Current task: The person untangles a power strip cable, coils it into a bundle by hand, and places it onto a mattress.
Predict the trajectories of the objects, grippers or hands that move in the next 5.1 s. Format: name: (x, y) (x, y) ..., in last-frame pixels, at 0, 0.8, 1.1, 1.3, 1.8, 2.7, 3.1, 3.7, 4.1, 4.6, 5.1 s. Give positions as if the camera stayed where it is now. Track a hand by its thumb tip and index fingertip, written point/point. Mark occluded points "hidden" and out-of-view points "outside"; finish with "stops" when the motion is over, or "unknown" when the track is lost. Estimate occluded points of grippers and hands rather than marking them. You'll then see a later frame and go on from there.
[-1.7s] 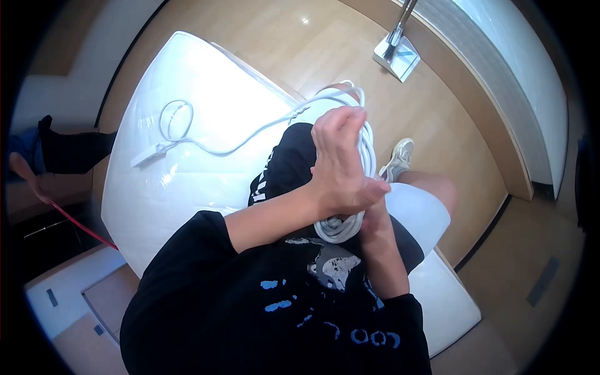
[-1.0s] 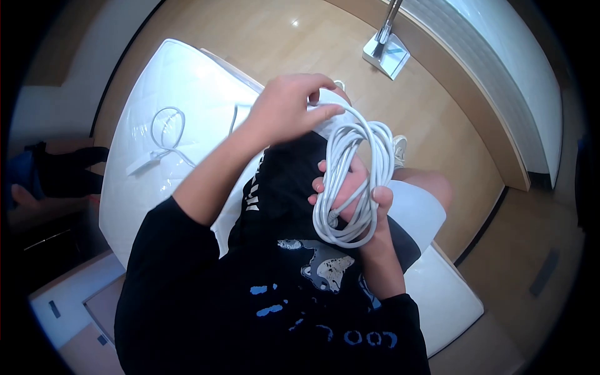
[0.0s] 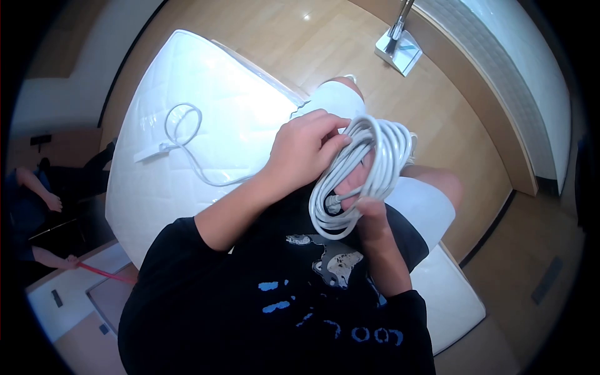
white power strip with long cable: (364, 172) (389, 178) (423, 181) (440, 185) (379, 170) (372, 185) (384, 180) (394, 178) (394, 175) (420, 179) (455, 183)
left hand: (346, 141)/(346, 126) (375, 150)/(379, 139) (325, 180)/(330, 166) (290, 174)/(287, 169) (356, 178)/(356, 158) (375, 151)/(374, 111) (317, 130)/(324, 114) (374, 155)/(377, 134) (378, 158)/(380, 133) (348, 187)/(356, 150) (288, 174)/(270, 158)
right hand: (355, 203)/(346, 152) (423, 180)/(379, 131) (464, 193)/(426, 141) (472, 197)/(445, 143) (376, 185)/(370, 138) (406, 198)/(352, 153) (415, 200)/(363, 149) (412, 201)/(388, 132) (416, 186)/(383, 135) (453, 193)/(420, 140) (466, 202)/(453, 152)

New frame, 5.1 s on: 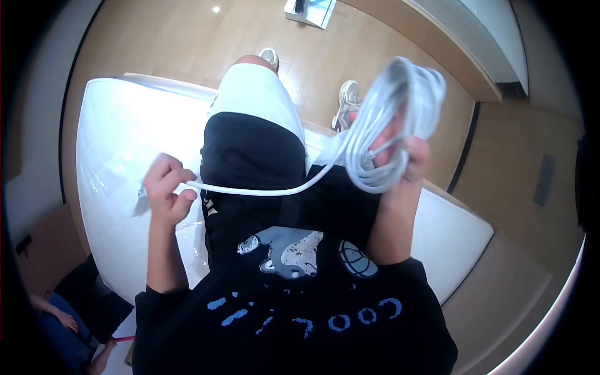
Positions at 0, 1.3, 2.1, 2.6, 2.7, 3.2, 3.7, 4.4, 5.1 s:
white power strip with long cable: (386, 127) (243, 180) (280, 164) (234, 169) (218, 179) (106, 238) (139, 194) (164, 174) (178, 215)
left hand: (206, 189)/(190, 179) (326, 149)/(278, 94) (204, 154)/(207, 133) (267, 160)/(262, 146) (261, 155)/(255, 155) (221, 184)/(234, 132) (237, 170)/(243, 143) (164, 220)/(178, 175) (198, 261)/(183, 203)
right hand: (407, 144)/(376, 91) (330, 153)/(294, 150) (338, 160)/(276, 120) (349, 171)/(297, 108) (333, 177)/(286, 123) (266, 200)/(222, 148) (226, 208)/(229, 189) (235, 190)/(217, 170) (186, 192)/(181, 198)

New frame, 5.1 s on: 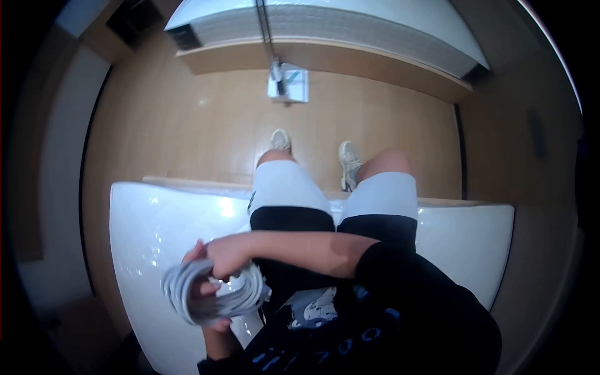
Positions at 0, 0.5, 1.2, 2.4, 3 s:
white power strip with long cable: (214, 293) (196, 341) (198, 278) (153, 151) (57, 159)
left hand: (235, 325)/(216, 284) (200, 319)/(179, 308) (214, 286)/(199, 276) (201, 190)/(199, 202) outside
right hand: (217, 276)/(213, 281) (207, 352)/(172, 347) (229, 275)/(220, 264) (310, 79)/(320, 82) outside

